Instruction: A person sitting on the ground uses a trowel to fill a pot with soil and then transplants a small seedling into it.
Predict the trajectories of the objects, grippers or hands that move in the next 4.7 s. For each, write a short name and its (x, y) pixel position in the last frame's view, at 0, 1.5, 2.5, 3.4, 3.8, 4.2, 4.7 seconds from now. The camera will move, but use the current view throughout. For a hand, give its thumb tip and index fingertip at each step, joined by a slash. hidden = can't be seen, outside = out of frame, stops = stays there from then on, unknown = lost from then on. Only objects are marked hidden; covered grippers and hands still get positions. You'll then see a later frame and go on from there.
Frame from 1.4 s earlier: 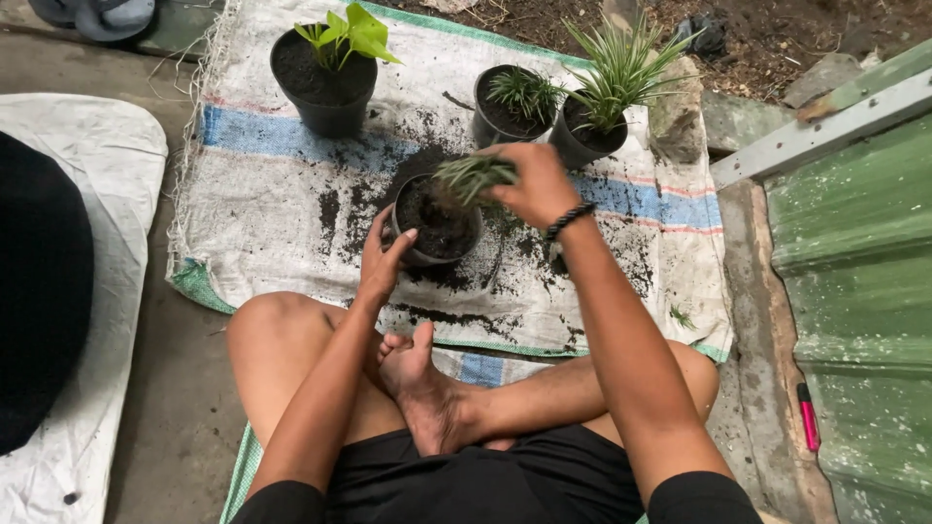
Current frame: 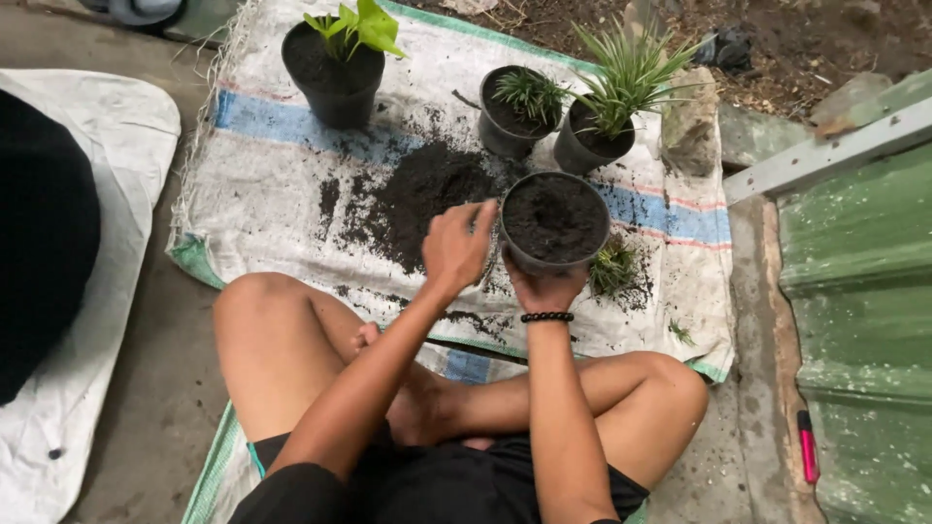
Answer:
black plastic pot: (553, 226) (482, 220) (580, 193) (617, 218) stops
left hand: (489, 202)/(483, 209) (445, 229)/(446, 239) (462, 217)/(445, 191) (510, 239)/(504, 211) (503, 239)/(504, 214) (508, 235)/(503, 204) (530, 189)/(521, 178)
right hand: (579, 224)/(548, 215) (462, 232)/(495, 172) (578, 193)/(627, 164) (640, 224)/(658, 207) (635, 221)/(659, 213) (637, 227)/(651, 214) (664, 234)/(637, 221)

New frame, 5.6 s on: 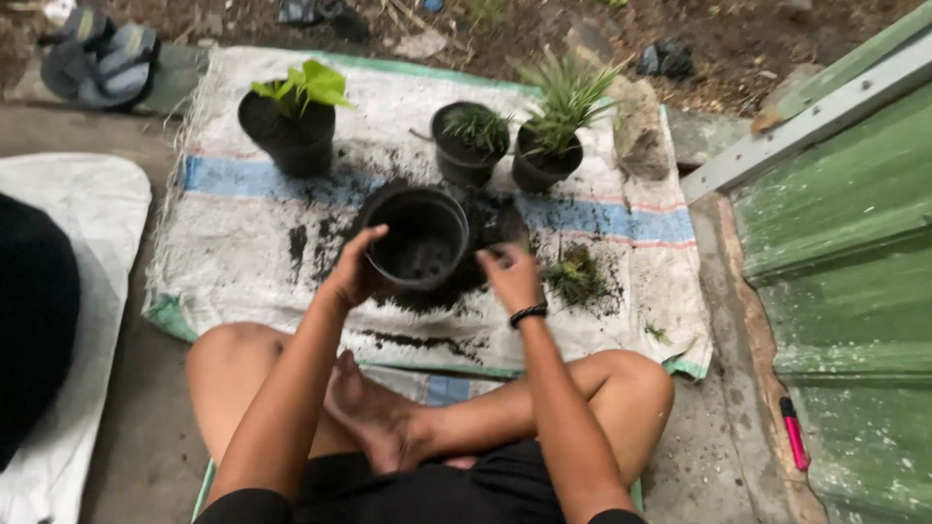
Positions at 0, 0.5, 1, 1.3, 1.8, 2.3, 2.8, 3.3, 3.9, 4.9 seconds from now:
black plastic pot: (417, 240) (371, 258) (381, 251) (381, 250) (380, 251) (373, 255) (368, 253) stops
garden trowel: (511, 240) (514, 259) (492, 276) (489, 271) (489, 280) (520, 272) (513, 246) (402, 242) (519, 293) (509, 283)
left hand: (382, 220)/(405, 229) (330, 243)/(352, 248) (358, 245)/(355, 244) (355, 246)/(354, 245) (352, 244)/(351, 245) (340, 241)/(338, 245) (326, 235)/(337, 244) (324, 240)/(340, 247) (333, 244)/(334, 240) (328, 249)/(336, 240)
right hand: (479, 254)/(491, 250) (524, 280)/(533, 287) (481, 307)/(492, 302) (477, 275)/(495, 276) (489, 287)/(500, 286) (534, 278)/(543, 280) (531, 250)/(533, 252) (419, 255)/(422, 241) (510, 323)/(525, 321) (525, 295)/(527, 294)

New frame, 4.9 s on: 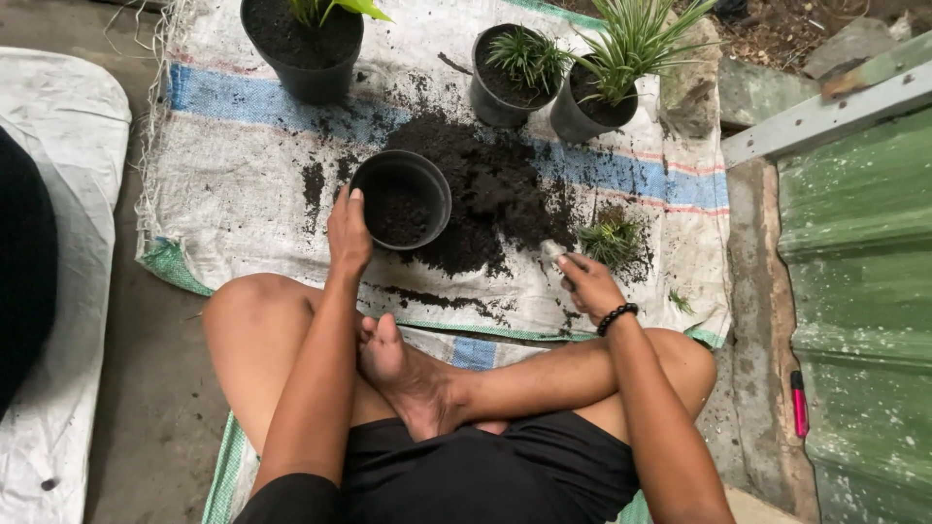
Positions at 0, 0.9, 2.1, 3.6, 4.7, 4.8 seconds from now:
garden trowel: (543, 242) (475, 194) (513, 219) (556, 233) (561, 228) (564, 221)
right hand: (562, 258)/(561, 255) (510, 198)/(508, 199) (507, 271)/(515, 240) (535, 279)/(554, 264) (589, 247)/(588, 241) (595, 238)/(595, 230)

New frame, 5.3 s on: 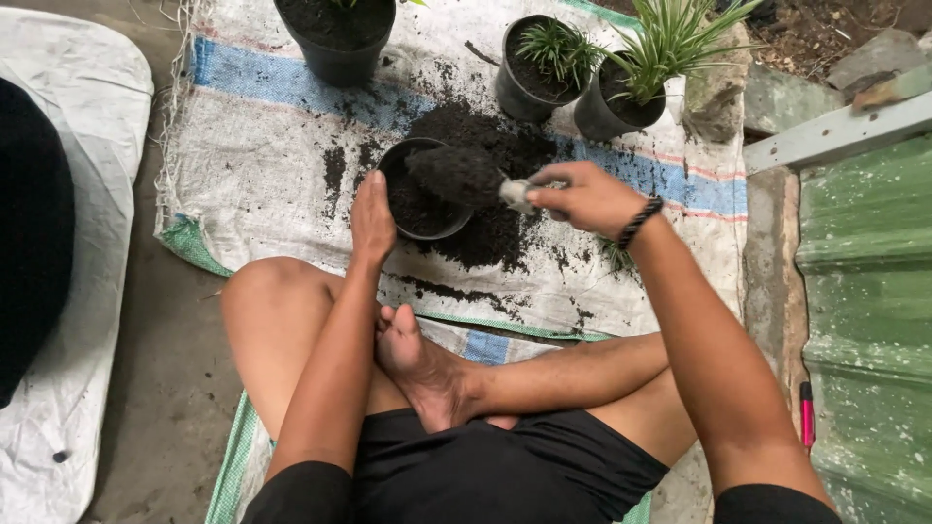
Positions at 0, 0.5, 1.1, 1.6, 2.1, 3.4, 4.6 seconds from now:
garden trowel: (497, 188) (586, 173) (511, 235) (539, 231) (565, 199) (580, 167) (500, 221)
right hand: (533, 192)/(528, 185) (604, 208)/(613, 196) (511, 252)/(514, 250) (558, 244)/(556, 241) (610, 213)/(602, 206) (590, 215)/(601, 193) (510, 234)/(508, 231)

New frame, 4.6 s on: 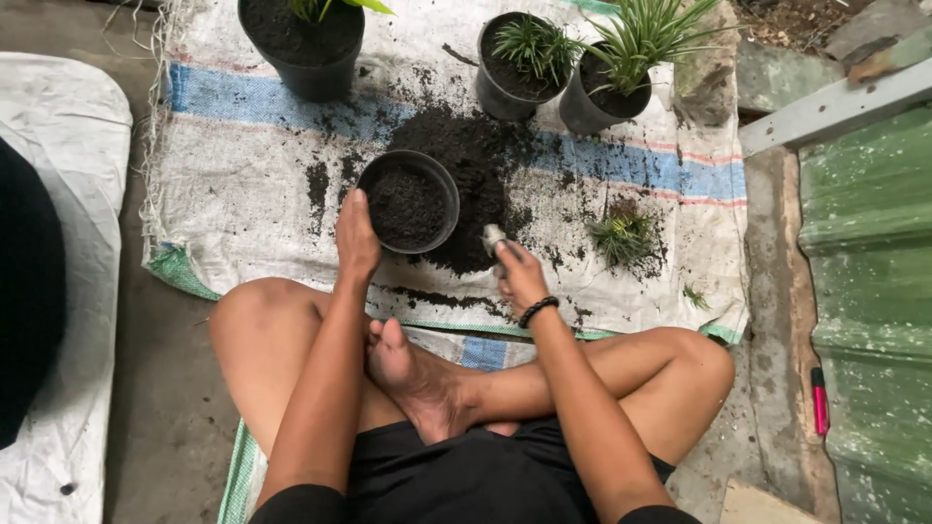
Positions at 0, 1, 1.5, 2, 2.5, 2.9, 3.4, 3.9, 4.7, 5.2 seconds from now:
black plastic pot: (408, 202) (412, 209) (416, 203) (412, 201) (384, 203) (388, 201) (397, 204) stops
garden trowel: (491, 230) (485, 196) (486, 194) (558, 268) (514, 282) (538, 244) (555, 253) (487, 243) (505, 248) (539, 232)
left hand: (360, 193)/(365, 184) (362, 196)/(374, 188) (363, 196)/(376, 189) (367, 194)/(373, 183) (353, 219)/(350, 181) (358, 215)/(357, 183) (368, 215)/(366, 188) (366, 213)/(360, 185) (368, 206)/(367, 184) (363, 201)/(368, 186)
right hand: (501, 243)/(500, 239) (527, 191)/(521, 189) (532, 226)/(531, 207) (609, 279)/(599, 275) (549, 272)/(549, 275) (583, 232)/(579, 240) (547, 288)/(555, 289) (479, 257)/(484, 261) (522, 260)/(522, 262) (573, 247)/(573, 243)

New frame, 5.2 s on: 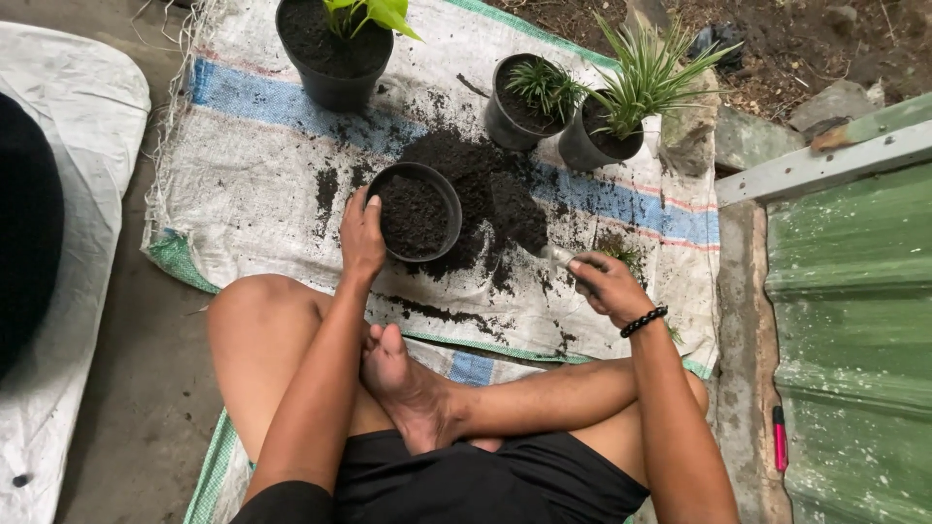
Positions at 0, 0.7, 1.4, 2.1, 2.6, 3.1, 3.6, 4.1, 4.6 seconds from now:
garden trowel: (542, 246) (507, 225) (471, 206) (464, 242) (521, 239) (476, 239) (528, 230) (450, 218) (471, 199)
left hand: (377, 203)/(380, 190) (361, 199)/(379, 190) (351, 194)/(373, 181) (367, 192)/(371, 182) (362, 196)/(372, 184) (362, 194)/(369, 183) (352, 197)/(373, 184) (339, 193)/(361, 164) (365, 195)/(371, 165)
right hand: (574, 262)/(573, 259) (557, 233)/(548, 236) (494, 239)/(496, 222) (503, 275)/(501, 271) (514, 264)/(521, 263) (478, 261)/(479, 260) (554, 253)/(556, 250) (489, 244)/(487, 235) (500, 243)/(501, 225)

